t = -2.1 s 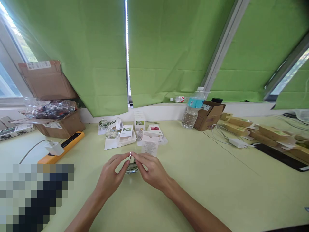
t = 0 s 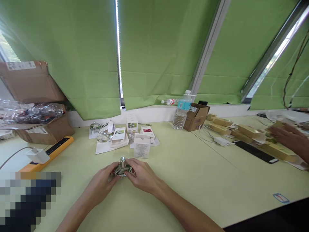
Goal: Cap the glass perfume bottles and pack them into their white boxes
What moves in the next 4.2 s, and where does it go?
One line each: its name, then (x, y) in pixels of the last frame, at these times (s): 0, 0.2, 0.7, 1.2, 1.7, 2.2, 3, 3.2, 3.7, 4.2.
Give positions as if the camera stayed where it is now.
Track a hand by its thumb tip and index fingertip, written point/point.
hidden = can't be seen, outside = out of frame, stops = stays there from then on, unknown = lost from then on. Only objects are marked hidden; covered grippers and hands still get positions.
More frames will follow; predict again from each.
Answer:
round glass perfume bottle with silver cap: (123, 169) (124, 170) (129, 172) (131, 173) (131, 173) (139, 150) (142, 146) (140, 149) (138, 153) (138, 156)
white perfume box with printed text: (142, 147) (142, 147) (142, 147) (142, 147) (141, 147) (135, 158) (135, 162) (135, 162) stops
left hand: (121, 175)/(124, 168) (120, 176)/(125, 172) (119, 168)/(120, 159) (133, 149)/(131, 139) (137, 149)/(132, 137) (128, 155)/(132, 140) (130, 160)/(134, 155) (130, 161)/(133, 157) (133, 164)/(133, 152) (135, 164)/(130, 144)
right hand: (127, 173)/(122, 162) (126, 175)/(124, 167) (129, 177)/(131, 171) (132, 180)/(134, 171) (133, 180)/(136, 173) (142, 155)/(143, 152) (146, 151)/(145, 143) (144, 154)/(143, 145) (142, 157)/(144, 157) (141, 160)/(139, 156)

